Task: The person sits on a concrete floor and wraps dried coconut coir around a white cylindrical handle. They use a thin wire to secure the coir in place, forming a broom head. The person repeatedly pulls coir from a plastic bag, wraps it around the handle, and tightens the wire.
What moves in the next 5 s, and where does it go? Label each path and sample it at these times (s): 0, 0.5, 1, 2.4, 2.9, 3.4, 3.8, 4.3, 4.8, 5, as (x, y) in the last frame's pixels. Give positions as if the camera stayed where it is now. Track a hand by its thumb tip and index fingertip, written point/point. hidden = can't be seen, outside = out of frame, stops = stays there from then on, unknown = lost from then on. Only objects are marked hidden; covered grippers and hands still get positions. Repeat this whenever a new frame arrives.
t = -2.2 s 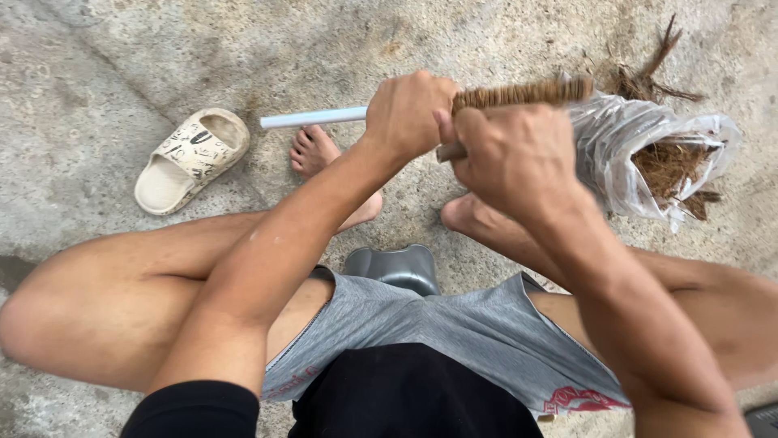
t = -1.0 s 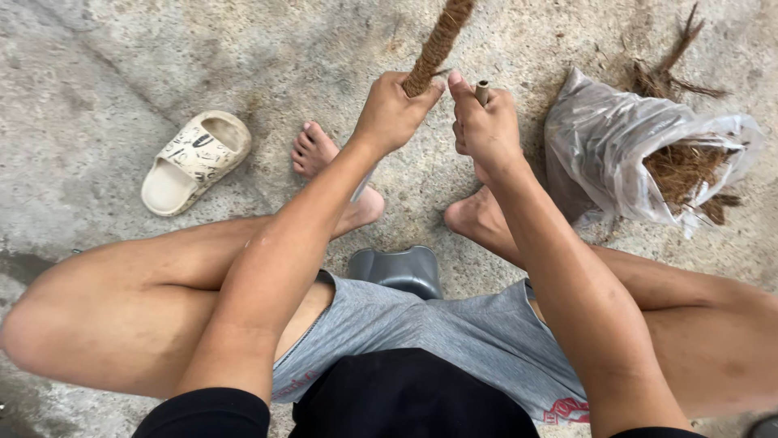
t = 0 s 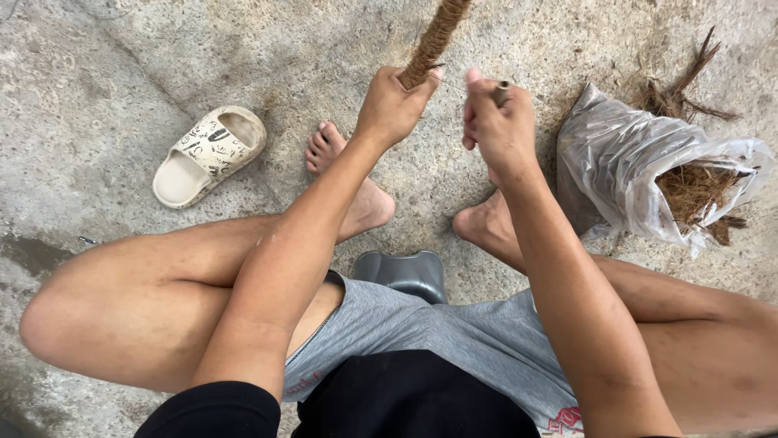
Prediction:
white pipe wrapped in brown coir: (396, 100) (416, 82) (455, 147) (399, 123) (401, 107) (400, 100) (440, 110) (466, 176) (454, 151) (442, 137)
small tube spool of thin black wire: (501, 101) (435, 192) hidden (492, 128) (492, 109) (507, 119) (462, 140) (525, 109) (510, 124) (508, 120)
left hand: (438, 73)/(417, 108) (445, 68)/(435, 81) (480, 155)/(468, 156) (439, 101)/(417, 124) (432, 78)/(415, 109) (431, 69)/(414, 108) (464, 106)/(450, 114) (485, 183)/(479, 183) (493, 151)/(473, 164) (479, 138)/(454, 151)
right hand: (478, 72)/(475, 119) (413, 167)/(446, 189) unknown

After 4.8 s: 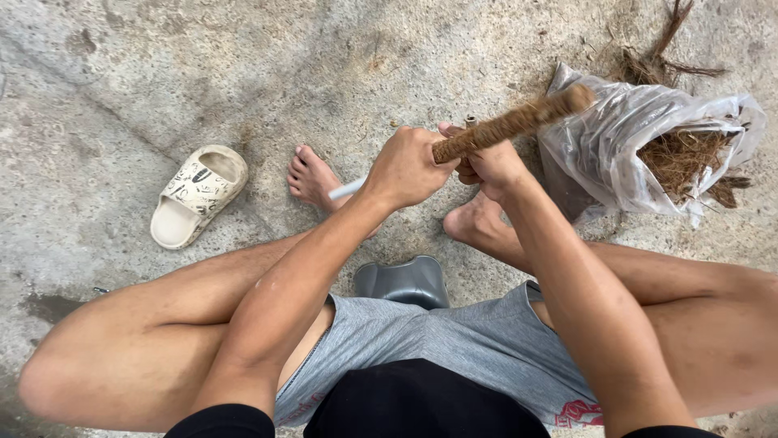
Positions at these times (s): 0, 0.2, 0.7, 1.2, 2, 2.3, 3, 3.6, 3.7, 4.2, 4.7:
white pipe wrapped in brown coir: (419, 161) (408, 148) (394, 134) (388, 128) (418, 163) (422, 178) (384, 142) (380, 132) (381, 134) (368, 115) (418, 164)
small tube spool of thin black wire: (472, 127) (470, 122) (480, 104) (487, 106) (459, 119) (471, 121) (444, 113) (442, 113) (444, 112) (415, 173) (461, 110)
left hand: (458, 156)/(440, 171) (444, 144)/(422, 160) (427, 119)/(410, 140) (419, 104)/(405, 139) (433, 168)/(425, 172) (442, 186)/(430, 187) (415, 130)/(397, 150) (406, 109)/(397, 135) (406, 109)/(397, 139) (399, 90)/(389, 121) (443, 169)/(429, 172)
right hand: (446, 125)/(451, 148) (447, 114)/(461, 138) (459, 85)/(468, 121) (462, 88)/(465, 125) (445, 124)/(475, 132) (438, 138)/(482, 151) (419, 111)/(439, 133) (413, 99)/(432, 131) (417, 96)/(432, 129) (395, 152)/(421, 172) (439, 115)/(477, 124)

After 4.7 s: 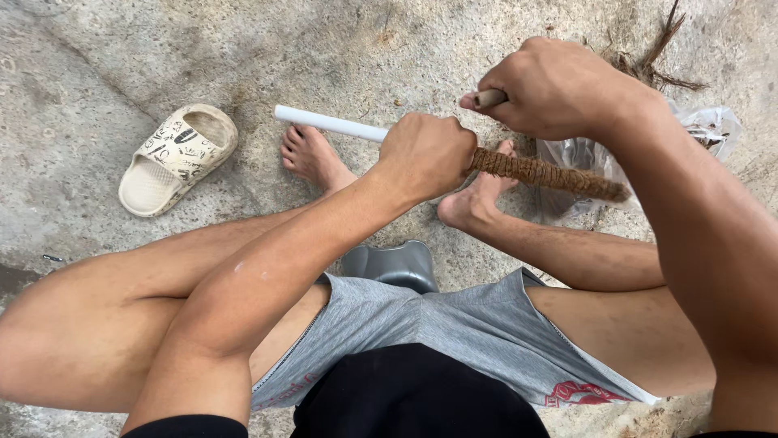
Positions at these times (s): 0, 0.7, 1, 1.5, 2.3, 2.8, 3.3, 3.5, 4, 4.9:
white pipe wrapped in brown coir: (438, 148) (425, 124) (404, 106) (399, 101) (425, 122) (451, 163) (439, 135) (442, 125) (452, 115) outside
small tube spool of thin black wire: (496, 99) (472, 91) (464, 88) (466, 83) (439, 146) (523, 102) (518, 118) (514, 116) (498, 116) outside
left hand: (463, 157)/(448, 157) (464, 121)/(443, 141) (439, 93)/(424, 113) (436, 73)/(417, 106) (448, 121)/(434, 134) (474, 173)/(460, 173) (480, 136)/(454, 155) (472, 117)/(461, 132) (464, 104)/(458, 106) outside
right hand: (474, 100)/(508, 114) (458, 89)/(464, 116) (445, 67)/(449, 102) (445, 60)/(441, 100) (462, 135)/(475, 144) (485, 127)/(533, 134) (489, 114)/(487, 131) (489, 100)/(480, 114) (464, 100)/(470, 107) outside

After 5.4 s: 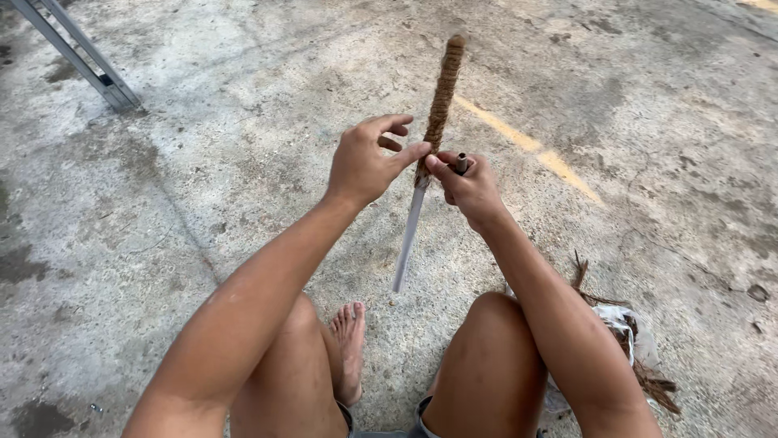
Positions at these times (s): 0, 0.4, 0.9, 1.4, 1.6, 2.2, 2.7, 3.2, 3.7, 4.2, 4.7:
white pipe wrapped in brown coir: (424, 168) (408, 180) (407, 173) (418, 184) (417, 196) (389, 189) (364, 191) (359, 196) (352, 184) (337, 172) (366, 192)
small tube spool of thin black wire: (459, 167) (436, 178) (445, 169) (460, 182) (447, 192) (427, 194) (406, 187) (419, 171) (412, 179) (417, 179) (378, 218)
left hand: (426, 146)/(414, 125) (404, 138)/(399, 140) (386, 140)/(391, 137) (396, 162)/(399, 151) (403, 166)/(396, 155) (385, 174)/(389, 177) (383, 164)/(385, 197) (393, 182)/(379, 202) (388, 169)/(367, 199) (365, 145)/(347, 181) (381, 185)/(371, 200)
right hand: (430, 163)/(428, 172) (407, 174)/(410, 186) (415, 167)/(411, 180) (430, 178)/(428, 195) (422, 186)/(421, 190) (398, 193)/(395, 206) (383, 183)/(387, 202) (398, 170)/(409, 192) (388, 173)/(397, 195) (390, 168)/(415, 201) (374, 207)/(398, 221)

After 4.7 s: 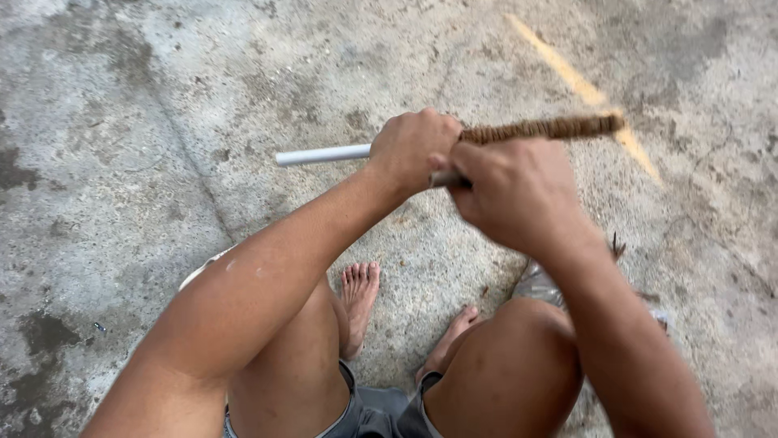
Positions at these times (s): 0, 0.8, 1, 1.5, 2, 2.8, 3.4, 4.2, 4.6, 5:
white pipe wrapped in brown coir: (432, 142) (452, 162) (433, 179) (419, 227) (417, 222) (412, 217) (412, 218) (411, 226) stops
small tube spool of thin black wire: (452, 179) (495, 150) (463, 177) (441, 219) (431, 225) (416, 205) (411, 209) (411, 214) (401, 222) (390, 202)
left hand: (452, 137)/(436, 153) (448, 120)/(488, 156) (427, 152)/(434, 186) (419, 212)/(420, 227) (419, 215)/(416, 207) (415, 213)/(413, 201) (416, 216)/(415, 208) (414, 219)/(406, 219) (407, 219)/(400, 234) (397, 199)/(391, 212)
right hand: (450, 166)/(476, 187) (477, 149)/(478, 174) (450, 171)/(447, 184) (429, 216)/(428, 232) (422, 225)/(427, 236) (422, 209)/(426, 214) (416, 206)/(423, 214) (413, 210)/(419, 213) (410, 209)/(415, 217) (412, 211)/(418, 221)

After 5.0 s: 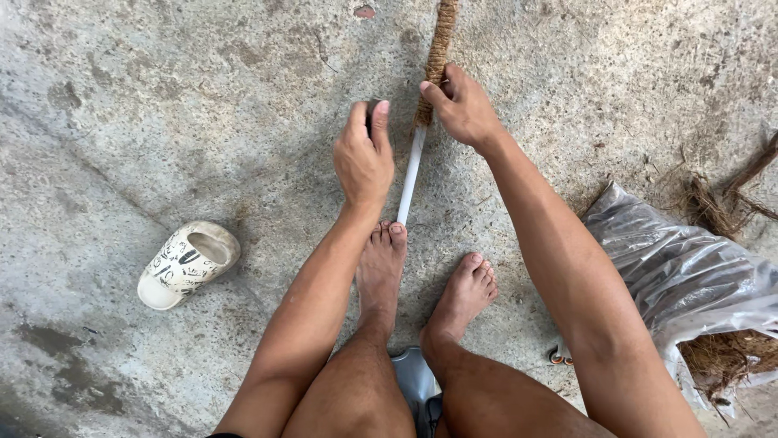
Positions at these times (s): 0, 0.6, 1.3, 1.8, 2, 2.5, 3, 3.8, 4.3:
white pipe wrapped in brown coir: (422, 124) (426, 123) (433, 120) (468, 128) stops
small tube spool of thin black wire: (370, 122) (378, 163) (384, 169) (456, 189) (434, 202) (449, 202) stops
clump of brown coir fiber: hidden hidden hidden hidden hidden hidden (655, 317) (679, 326) (692, 331)
left hand: (383, 105)/(380, 117) (404, 146)/(391, 188) (402, 153)/(394, 189) (460, 183)/(456, 168) (431, 203)/(427, 185) (426, 249)/(440, 208) (538, 299)/(541, 266) (647, 301)/(659, 281) (683, 323)/(689, 317)
right hand: (427, 85)/(444, 93) (429, 83)/(449, 94) (438, 86)/(454, 95) (464, 213)/(466, 194) (497, 266)/(499, 251) (679, 324)/(718, 317) (664, 310)/(671, 300) (701, 338)/(708, 324) (675, 332)/(705, 314)

